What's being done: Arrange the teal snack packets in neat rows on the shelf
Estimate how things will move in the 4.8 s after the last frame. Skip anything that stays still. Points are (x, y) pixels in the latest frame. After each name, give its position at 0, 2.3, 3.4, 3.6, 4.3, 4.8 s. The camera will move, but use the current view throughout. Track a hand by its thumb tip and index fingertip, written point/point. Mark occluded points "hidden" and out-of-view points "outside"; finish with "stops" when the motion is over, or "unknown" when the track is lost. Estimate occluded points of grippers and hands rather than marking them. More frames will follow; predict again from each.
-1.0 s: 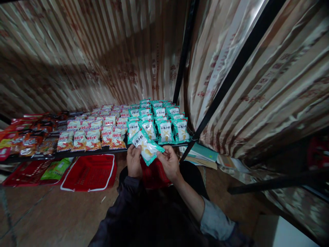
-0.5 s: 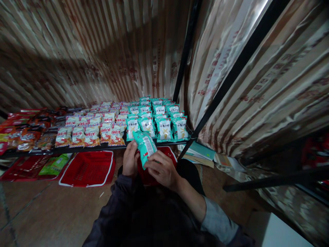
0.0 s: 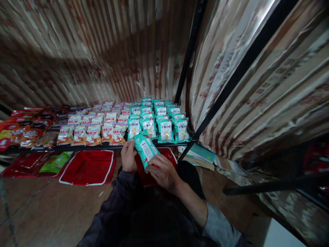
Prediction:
teal snack packet: (147, 150) (155, 150) (134, 139) (133, 135) (135, 134) (134, 132)
left hand: (133, 139)/(134, 144) (143, 149)/(141, 149) (131, 146)/(128, 142) (130, 141)/(127, 137) (132, 140)/(128, 134) (132, 139)/(129, 133)
right hand: (149, 167)/(147, 172) (160, 153)/(155, 150) (140, 148)/(141, 141) (138, 147)/(139, 138) (137, 143)/(140, 133) (136, 140)/(139, 130)

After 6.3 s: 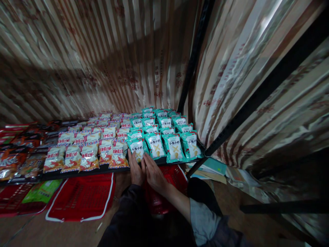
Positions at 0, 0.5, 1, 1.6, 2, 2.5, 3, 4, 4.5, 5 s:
left hand: (142, 159)/(135, 151) (138, 163)/(134, 153) (121, 133)/(124, 131) (133, 128)/(135, 128) (131, 124)/(132, 125) (125, 123)/(126, 122) (137, 151)/(129, 142) (143, 153)/(131, 145) (145, 154)/(134, 146) (146, 155)/(136, 146)
right hand: (146, 168)/(142, 156) (142, 167)/(139, 154) (142, 168)/(141, 156) (143, 169)/(142, 156) (140, 166)/(142, 153) (138, 164)/(142, 151) (143, 165)/(144, 154) (152, 164)/(155, 152) (153, 163)/(152, 151) (152, 162)/(153, 150)

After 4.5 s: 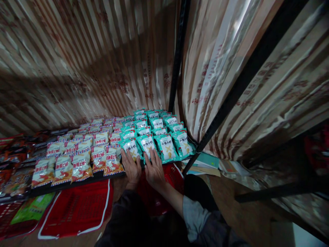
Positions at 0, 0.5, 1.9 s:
left hand: (139, 157)/(127, 149) (139, 158)/(129, 150) (161, 173)/(161, 163)
right hand: (147, 165)/(145, 153) (146, 164)/(146, 151) (168, 164)/(164, 152)

